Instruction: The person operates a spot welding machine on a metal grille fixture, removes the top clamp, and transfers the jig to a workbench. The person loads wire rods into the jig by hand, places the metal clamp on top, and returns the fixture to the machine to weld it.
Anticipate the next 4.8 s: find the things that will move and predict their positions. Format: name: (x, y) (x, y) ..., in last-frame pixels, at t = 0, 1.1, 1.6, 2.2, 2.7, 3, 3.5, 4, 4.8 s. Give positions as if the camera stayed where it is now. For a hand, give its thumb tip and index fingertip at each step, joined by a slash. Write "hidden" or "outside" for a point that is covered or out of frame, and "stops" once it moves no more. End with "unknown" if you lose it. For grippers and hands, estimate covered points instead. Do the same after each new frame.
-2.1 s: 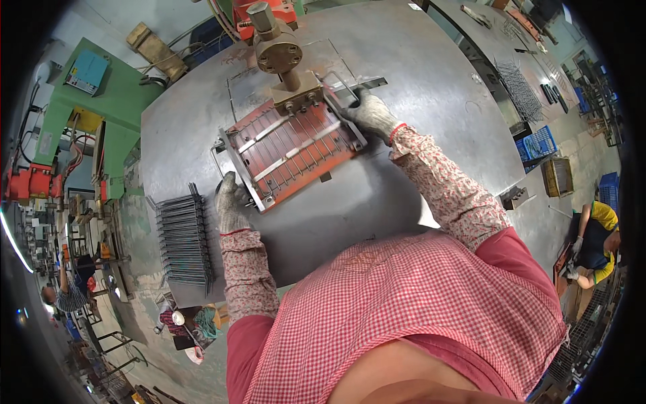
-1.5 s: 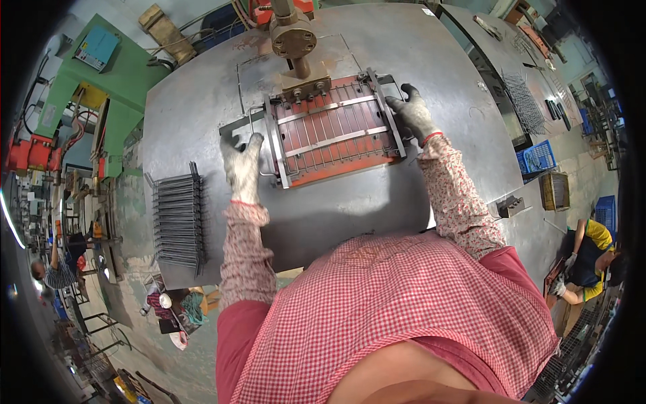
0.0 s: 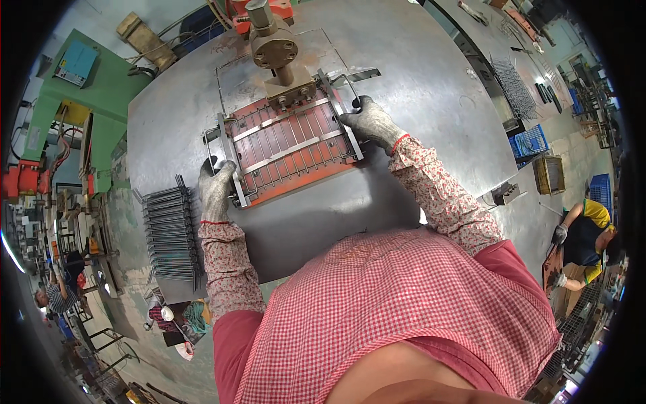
orange jig with handles: (290, 143) (322, 167) (337, 172) (342, 183) (337, 184) (335, 181) (337, 178) (340, 180) (469, 259)
metal bar clamp frame: (288, 136) (456, 106) (443, 108) stops
wire grille: (290, 141) (319, 164) (333, 170) (334, 173) (213, 229) (163, 237) (173, 226) (173, 240) hidden
left hand: (230, 164)/(217, 159) (245, 141)/(237, 141) (255, 150)/(248, 151) (264, 159)/(255, 155) (191, 248)/(191, 238) (153, 275)/(157, 269) (167, 264)/(169, 272) (180, 241)/(173, 239) (468, 220)/(458, 222)
right hand: (342, 119)/(359, 104) (504, 135)/(503, 122) (409, 109)/(424, 96) (377, 85)/(378, 84) (401, 120)/(402, 105) (402, 132)/(401, 117) (406, 129)/(403, 116) (415, 128)/(418, 113) (473, 275)/(469, 275)

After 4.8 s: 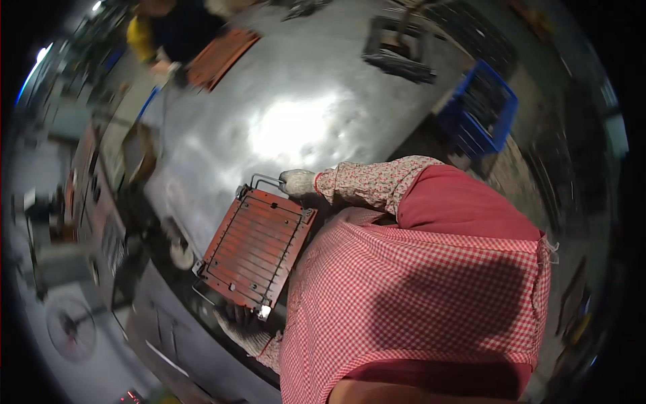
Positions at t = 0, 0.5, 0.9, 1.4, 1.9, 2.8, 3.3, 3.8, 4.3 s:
orange jig with handles: (254, 249) (236, 246) (243, 249) (242, 255) (242, 253) (235, 258) (231, 263) (231, 267) (236, 261)
bent wire rod frame: hidden hidden (383, 111) (381, 96) (363, 87) (237, 244) (227, 244) (221, 248) (222, 250)
left hand: (214, 312)/(225, 304) (194, 275)/(201, 272) (210, 278)/(213, 286) (212, 282)/(214, 289) (212, 278)/(214, 287) (215, 269)/(222, 274) (218, 273)/(224, 283) stops
right hand: (280, 192)/(285, 189) (395, 130)/(416, 132) (409, 150)/(411, 147) (428, 124)/(429, 116) (425, 86)/(415, 83) (225, 199)/(232, 201) (210, 207)/(213, 201) (197, 211)/(199, 205) (193, 218)/(199, 206)

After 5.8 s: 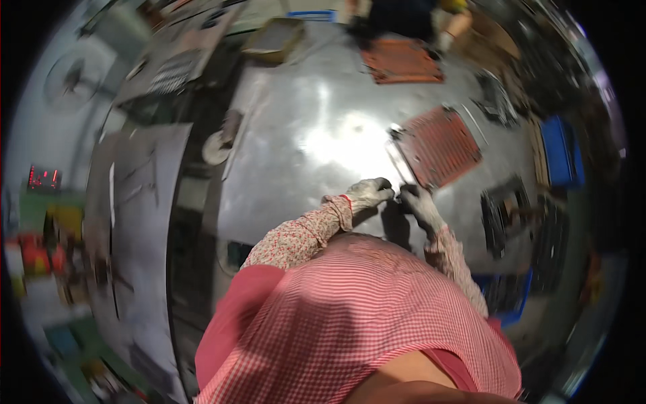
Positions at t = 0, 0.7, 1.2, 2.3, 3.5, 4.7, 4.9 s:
orange jig with handles: (402, 61) (402, 61) (402, 61) (314, 187) (197, 232) (187, 228) (186, 223)
metal bar clamp frame: (131, 189) (159, 186) (273, 128) (292, 180) (173, 245) (162, 241) (160, 239)
wire grille: hidden (302, 114) (302, 114) (293, 185) (171, 246) (163, 243) (162, 241)
left hand: (389, 191)/(384, 184) (194, 188)/(186, 190) (256, 170)/(258, 170) (258, 194)/(245, 196) (158, 281)/(160, 285) (149, 279)/(154, 285) (148, 274)/(154, 281)
right hand: (404, 192)/(403, 189) (277, 178)/(282, 182) (322, 133)/(324, 136) (343, 167)/(358, 162) (184, 197)/(195, 178) (160, 201)/(169, 188) (160, 195)/(170, 184)

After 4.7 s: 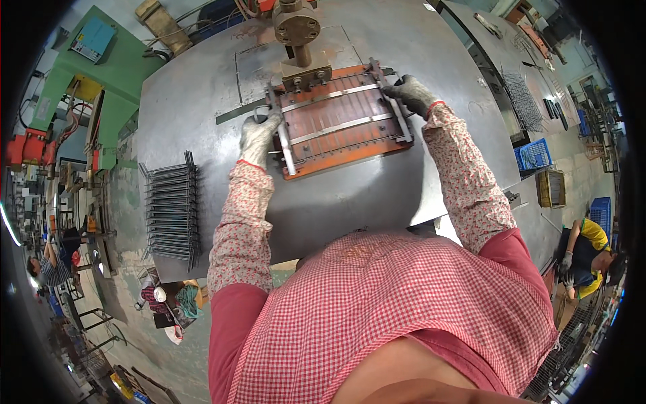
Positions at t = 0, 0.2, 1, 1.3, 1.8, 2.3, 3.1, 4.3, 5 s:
orange jig with handles: (341, 119) (341, 115) (319, 126) (302, 131) (294, 122) (313, 119) (331, 118) (301, 128) (328, 161)
metal bar clamp frame: (338, 112) (337, 109) (315, 118) (301, 124) (293, 116) (313, 111) (326, 110) (299, 120) (324, 155)
wire grille: (340, 117) (339, 114) (317, 124) (302, 129) (294, 121) (313, 116) (329, 117) (300, 126) (325, 159)
left hand: (277, 116)/(265, 122) (283, 112)/(270, 118) (257, 126)/(250, 130) (239, 132)/(234, 136) (220, 136)/(222, 152) (299, 165)/(291, 156) (274, 125)/(257, 123) (241, 135)/(239, 138) (261, 166)/(251, 170)
right hand: (381, 90)/(394, 92) (387, 87)/(397, 90) (363, 95)/(379, 93) (347, 100)/(363, 95) (334, 83)/(354, 71) (377, 98)/(399, 84) (380, 90)/(394, 92) (347, 97)/(365, 97) (382, 144)/(393, 111)

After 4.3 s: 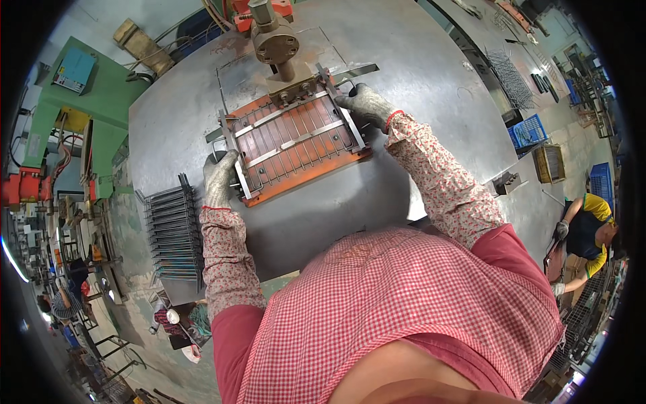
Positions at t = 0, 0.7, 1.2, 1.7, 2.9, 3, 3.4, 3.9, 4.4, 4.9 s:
orange jig with handles: (293, 139) (323, 170) (327, 169) (340, 177) (334, 167) (334, 167) (339, 162) (333, 188) (467, 253) (475, 246)
metal bar clamp frame: (290, 131) (320, 163) (457, 92) (452, 100) stops
wire grille: (292, 137) (321, 168) (320, 164) (335, 172) (165, 255) (164, 247) (175, 235) (179, 243) stops
left hand: (234, 152)/(232, 156) (257, 182)/(248, 187) (244, 143)/(235, 152) (249, 147)/(239, 157) (149, 284)/(152, 276) (150, 279)/(153, 272) (171, 268)/(175, 283) (254, 207)/(262, 203) (436, 203)/(432, 215) (478, 194)/(471, 198)
right hand: (335, 102)/(354, 100) (376, 145)/(384, 110) (500, 116)/(500, 101) (370, 102)/(379, 88) (395, 109)/(392, 102) (395, 109)/(391, 103) (398, 109)/(395, 103) (400, 133)/(402, 131) (469, 238)/(464, 238) (473, 363)/(465, 369)

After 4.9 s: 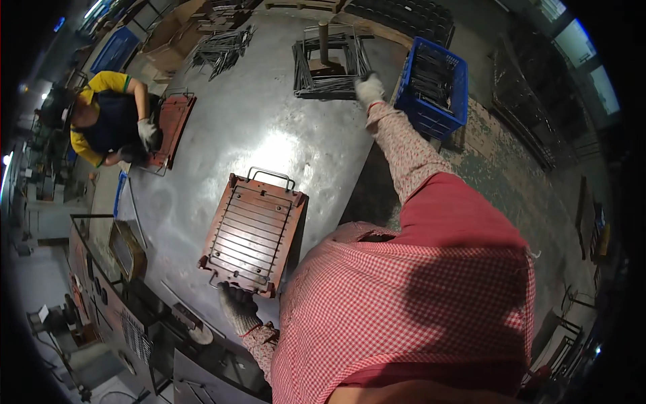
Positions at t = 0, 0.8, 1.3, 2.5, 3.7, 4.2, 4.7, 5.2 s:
orange jig with handles: (254, 234) (258, 238) (260, 246) (254, 245) (189, 155) hidden hidden hidden
bent wire rod frame: hidden (337, 63) (271, 65) (231, 252) (189, 154) hidden hidden hidden
left hand: (218, 286)/(227, 288) (233, 292)/(240, 289) (236, 292)/(242, 293) (241, 281)/(244, 292) (243, 219)/(228, 209) (235, 345)/(220, 352) (226, 309)/(205, 312) (215, 317)/(192, 317)
right hand: (353, 79)/(366, 78) (366, 63)/(373, 65) (314, 33)/(311, 36) (203, 193)/(200, 176) unknown

